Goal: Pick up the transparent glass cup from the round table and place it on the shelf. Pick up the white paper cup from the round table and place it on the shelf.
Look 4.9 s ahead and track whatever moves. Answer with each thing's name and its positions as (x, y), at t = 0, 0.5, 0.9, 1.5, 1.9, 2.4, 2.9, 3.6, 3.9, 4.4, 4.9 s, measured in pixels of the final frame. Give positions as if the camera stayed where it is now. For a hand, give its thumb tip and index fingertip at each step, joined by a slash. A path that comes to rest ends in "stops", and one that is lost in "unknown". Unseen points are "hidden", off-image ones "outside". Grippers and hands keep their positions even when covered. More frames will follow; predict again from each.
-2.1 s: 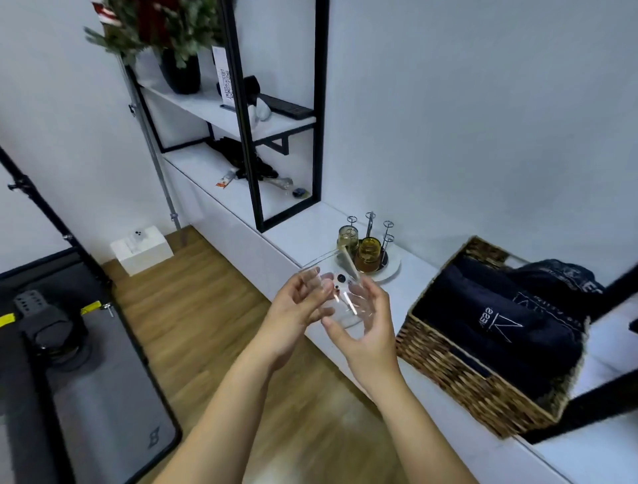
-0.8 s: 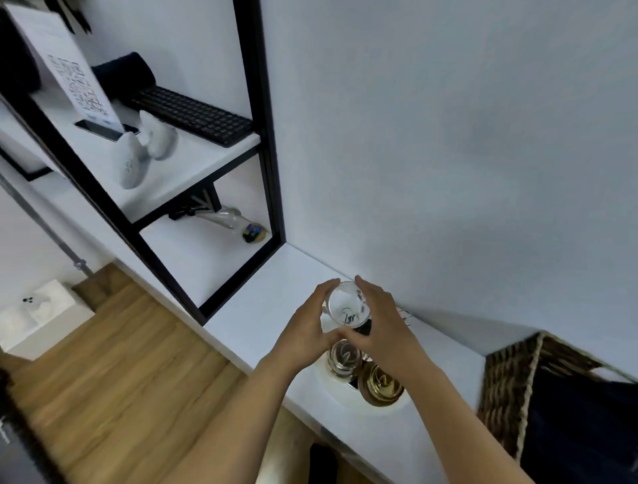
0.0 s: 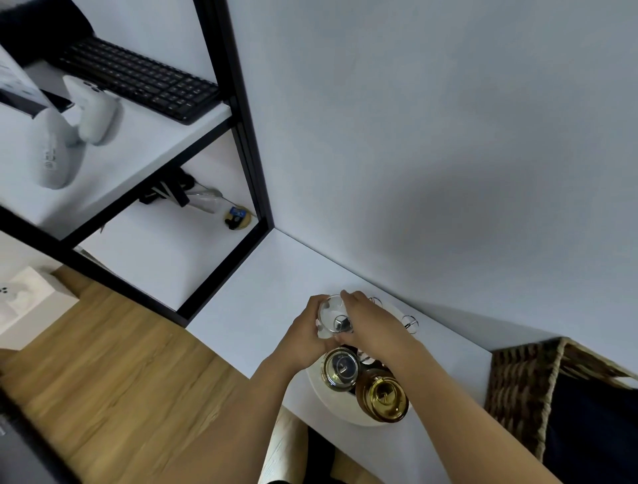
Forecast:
left hand: (346, 344)/(336, 302) (338, 347)/(330, 306) (337, 338)/(330, 291) (318, 250)/(301, 180) (365, 404)/(373, 316) outside unknown
right hand: (337, 335)/(342, 290) (341, 334)/(341, 293) (330, 328)/(331, 281) (336, 267)/(373, 202) (375, 412)/(448, 363) outside unknown

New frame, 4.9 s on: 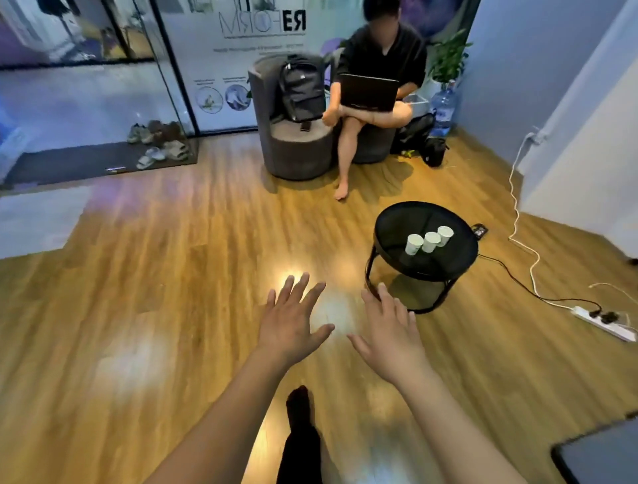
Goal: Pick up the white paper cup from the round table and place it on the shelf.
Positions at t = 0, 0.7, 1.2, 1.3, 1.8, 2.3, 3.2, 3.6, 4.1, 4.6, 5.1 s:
white paper cup with green print: (414, 245) (414, 245) (414, 245) (414, 245) (415, 247) (428, 221) (473, 145) (485, 180) (577, 333) hidden hidden
left hand: (335, 321)/(322, 278) (408, 212)/(409, 192) (418, 226)/(417, 211) (417, 233)/(416, 219) (410, 252)/(414, 238) (429, 222)/(426, 217) (476, 135)/(474, 138) (484, 173)/(490, 172) (580, 335)/(599, 345) unknown
right hand: (349, 329)/(368, 286) (409, 222)/(427, 206) (422, 230)/(434, 225) (421, 235)/(433, 232) (414, 251)/(421, 245) (425, 222)/(434, 219) (462, 152)/(493, 140) (466, 184)/(509, 180) (539, 335)/outside unknown

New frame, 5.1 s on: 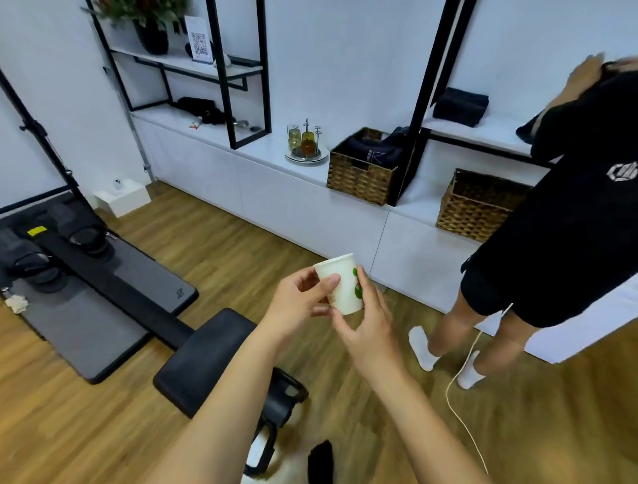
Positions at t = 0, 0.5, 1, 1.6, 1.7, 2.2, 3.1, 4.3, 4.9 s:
white paper cup with green print: (341, 283) (344, 174) (331, 134) (303, 101) (296, 93) (292, 85) (307, 110) (307, 124) (307, 124)
left hand: (336, 271)/(337, 267) (340, 170)/(337, 171) (328, 128)/(321, 131) (298, 96)/(291, 103) (293, 92)/(285, 94) (288, 91)/(288, 82) (305, 113)/(306, 108) (306, 118)/(307, 111) (302, 73)/(301, 57)
right hand: (332, 301)/(360, 258) (338, 191)/(356, 163) (328, 145)/(337, 125) (301, 111)/(306, 97) (295, 107)/(300, 93) (288, 89)/(295, 77) (306, 112)/(309, 109) (308, 113)/(312, 114) (304, 71)/(313, 62)

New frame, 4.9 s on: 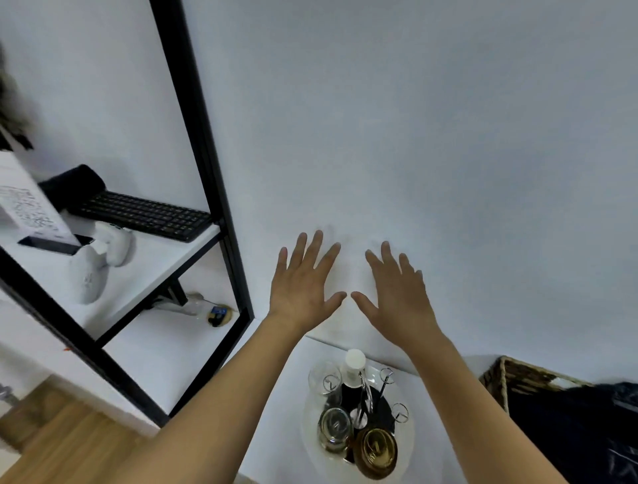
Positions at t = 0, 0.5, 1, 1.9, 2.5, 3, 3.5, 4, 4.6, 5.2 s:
left hand: (345, 287)/(334, 240) outside/(437, 414) unknown
right hand: (354, 291)/(372, 251) outside/(498, 466) unknown

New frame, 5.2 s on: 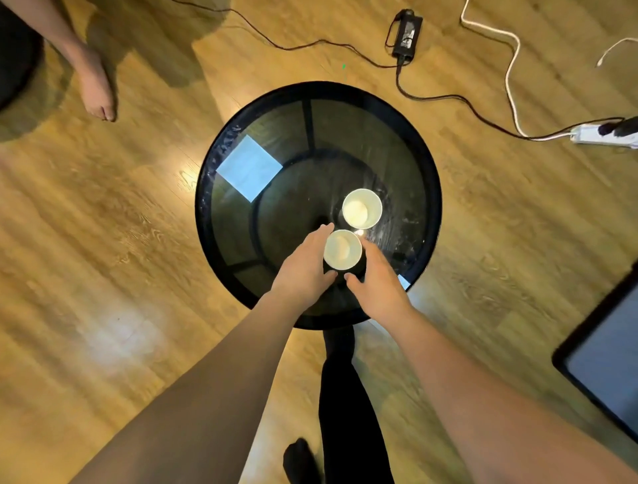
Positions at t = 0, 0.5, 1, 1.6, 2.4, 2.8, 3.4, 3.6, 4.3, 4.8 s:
white paper cup with green print: (343, 250) (351, 252) (393, 266) outside hidden hidden hidden hidden hidden hidden
left hand: (338, 274)/(328, 223) (363, 265)/(342, 234) (436, 278)/(377, 222) unknown
right hand: (346, 276)/(358, 238) (341, 276)/(360, 236) (366, 312)/(448, 211) outside unknown

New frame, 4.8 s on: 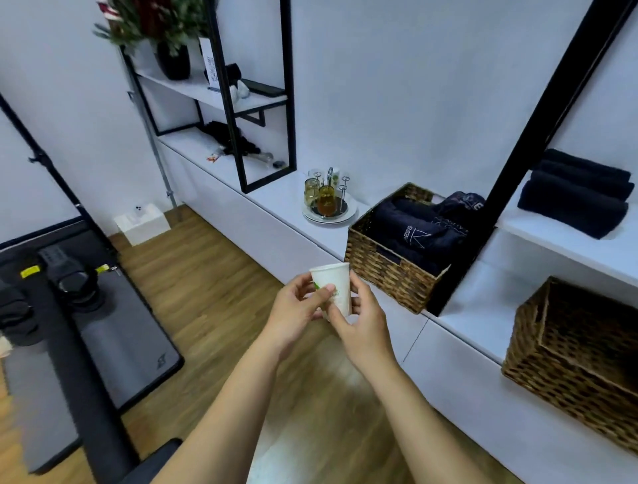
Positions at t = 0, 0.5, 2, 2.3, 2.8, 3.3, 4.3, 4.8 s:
white paper cup with green print: (332, 288) (300, 197) (346, 152) (346, 161) (346, 169) (346, 168) (338, 173) (338, 173)
left hand: (329, 288)/(325, 276) (297, 201)/(292, 204) (343, 163)/(347, 157) (342, 170)/(346, 167) (336, 180)/(341, 175) (341, 176)/(344, 172) (352, 146)/(361, 128) (346, 220)/(372, 209)
right hand: (329, 306)/(349, 271) (296, 218)/(311, 197) (343, 170)/(349, 160) (341, 176)/(347, 169) (342, 182)/(346, 176) (342, 183)/(346, 177) (354, 146)/(372, 132) (345, 225)/(370, 226)

